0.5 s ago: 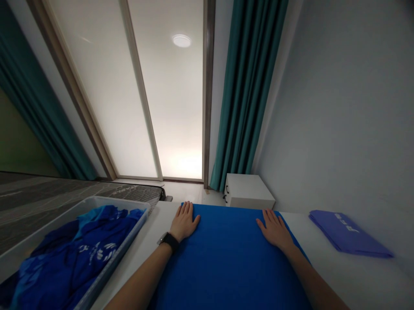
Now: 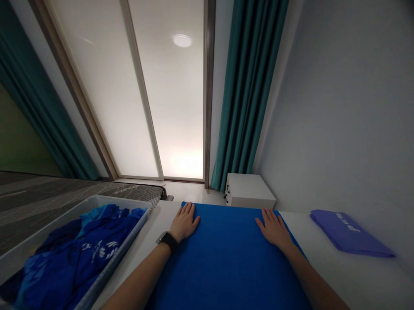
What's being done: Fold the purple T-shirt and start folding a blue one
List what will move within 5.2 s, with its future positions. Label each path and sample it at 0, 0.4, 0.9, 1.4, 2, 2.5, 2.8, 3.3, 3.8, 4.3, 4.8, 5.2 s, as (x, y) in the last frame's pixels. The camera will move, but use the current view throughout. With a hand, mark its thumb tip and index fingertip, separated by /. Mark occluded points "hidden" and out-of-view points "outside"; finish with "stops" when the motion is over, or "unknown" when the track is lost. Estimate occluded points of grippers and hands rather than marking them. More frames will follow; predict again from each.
blue T-shirt: (230, 265) (224, 266) (222, 270) (225, 283) (225, 268) (228, 264) (229, 262) (226, 262) stops
left hand: (197, 216)/(193, 204) (191, 214)/(186, 203) (189, 220)/(186, 208) (183, 238)/(181, 229) (181, 207)/(179, 207) (177, 199)/(176, 203) (180, 195)/(179, 198) (199, 221)/(197, 208) (197, 205)/(195, 197) (192, 212)/(191, 201) stops
right hand: (257, 220)/(263, 210) (253, 220)/(259, 210) (256, 225)/(262, 214) (266, 247)/(268, 237) (274, 218)/(275, 219) (275, 211)/(276, 214) (273, 203)/(275, 204) (251, 227)/(251, 215) (251, 213)/(251, 204) (239, 221)/(241, 209) (240, 214)/(240, 204) (233, 223)/(234, 210)

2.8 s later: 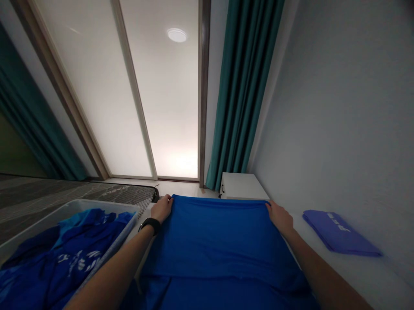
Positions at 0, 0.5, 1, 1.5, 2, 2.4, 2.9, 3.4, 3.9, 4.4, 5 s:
left hand: (172, 198)/(171, 200) (191, 224)/(190, 211) (189, 208)/(188, 199) (183, 215)/(183, 203) (185, 214)/(182, 202) (184, 213)/(183, 201) (182, 217)/(182, 205) (180, 228)/(179, 213) (178, 221)/(179, 214) (177, 217)/(179, 210) (173, 216)/(176, 215)
right hand: (267, 204)/(268, 205) (245, 229)/(245, 216) (245, 214)/(245, 206) (233, 224)/(234, 211) (233, 216)/(234, 205) (227, 225)/(228, 212) (226, 231)/(228, 216) (229, 239)/(229, 221) unknown

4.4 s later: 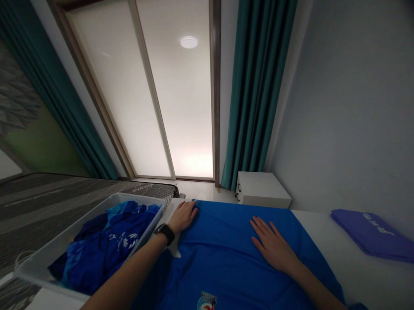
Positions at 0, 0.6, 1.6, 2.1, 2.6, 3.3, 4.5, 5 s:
blue T-shirt: (237, 261) (237, 257) (239, 252) stops
left hand: (198, 210)/(199, 204) (194, 209)/(196, 209) (199, 202)/(196, 196) (200, 199)/(197, 197) (199, 205)/(196, 195) (195, 201)/(195, 194) (199, 216)/(203, 215) (189, 203)/(189, 205)
right hand: (251, 239)/(249, 222) (202, 209)/(202, 208) (205, 206)/(200, 207) (205, 207)/(202, 201) (203, 209)/(200, 206) (203, 208)/(199, 206) (217, 217)/(213, 219) (213, 206)/(210, 200)

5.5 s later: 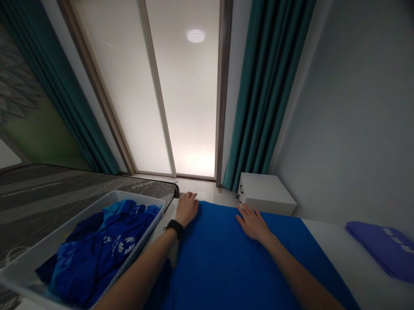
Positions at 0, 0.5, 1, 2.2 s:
left hand: (198, 202)/(199, 197) (210, 216)/(204, 203) (209, 230)/(207, 213) (226, 240)/(224, 222)
right hand: (236, 215)/(238, 206) (261, 226)/(264, 214) (269, 238)/(271, 224) (264, 243)/(269, 227)

